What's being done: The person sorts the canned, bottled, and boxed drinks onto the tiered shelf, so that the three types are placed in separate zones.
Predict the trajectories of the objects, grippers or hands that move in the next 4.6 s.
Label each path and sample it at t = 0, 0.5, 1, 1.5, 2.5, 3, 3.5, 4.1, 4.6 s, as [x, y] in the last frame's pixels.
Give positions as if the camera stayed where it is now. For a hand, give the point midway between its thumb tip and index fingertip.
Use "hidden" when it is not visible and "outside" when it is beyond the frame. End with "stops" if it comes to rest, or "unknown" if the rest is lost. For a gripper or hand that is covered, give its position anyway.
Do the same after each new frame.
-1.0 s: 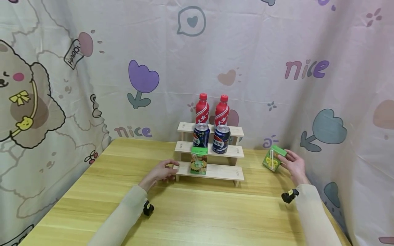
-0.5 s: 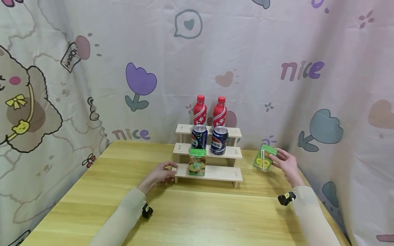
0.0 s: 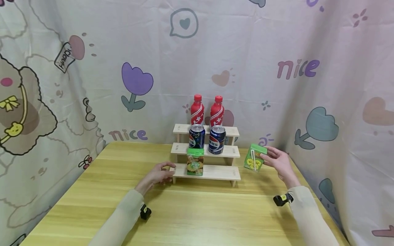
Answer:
green drink carton with straw: [255, 157] [249, 157] [247, 160] [239, 162] [225, 163] [220, 163] [218, 163] stops
right hand: [260, 151] [255, 151] [251, 153] [243, 155] [227, 156] [221, 156] [219, 156] stops

